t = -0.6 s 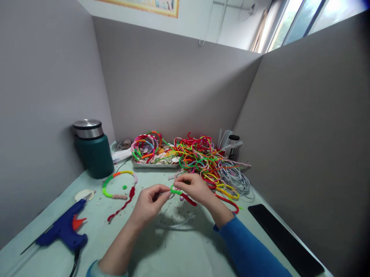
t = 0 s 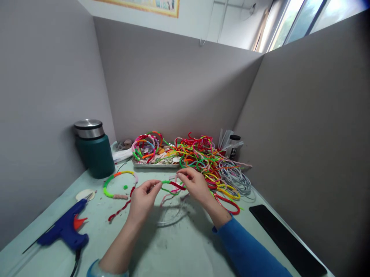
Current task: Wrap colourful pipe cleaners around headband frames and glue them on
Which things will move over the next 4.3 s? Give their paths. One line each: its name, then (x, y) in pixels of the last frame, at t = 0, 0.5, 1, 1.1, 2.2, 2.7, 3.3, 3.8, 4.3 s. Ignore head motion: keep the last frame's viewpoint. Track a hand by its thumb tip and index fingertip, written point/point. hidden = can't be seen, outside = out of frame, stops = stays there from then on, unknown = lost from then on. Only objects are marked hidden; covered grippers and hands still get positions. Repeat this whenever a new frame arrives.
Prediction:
white headband frame with red and green wrapping: (167, 182) (165, 181) (164, 184) (165, 184) (172, 187) (165, 181) (166, 186) (179, 195) (178, 192)
green and pink pipe cleaner: (172, 194) (163, 195) (166, 197) (167, 195) (175, 199) (164, 196) (167, 197) (174, 185) (173, 195)
right hand: (179, 176)/(176, 177) (165, 200)/(167, 201) (169, 188)/(166, 188) (171, 185)/(167, 185) (175, 181)/(173, 186) (169, 196)/(167, 195) (173, 187)/(170, 190) (177, 181)/(175, 185) (173, 186)/(174, 192)

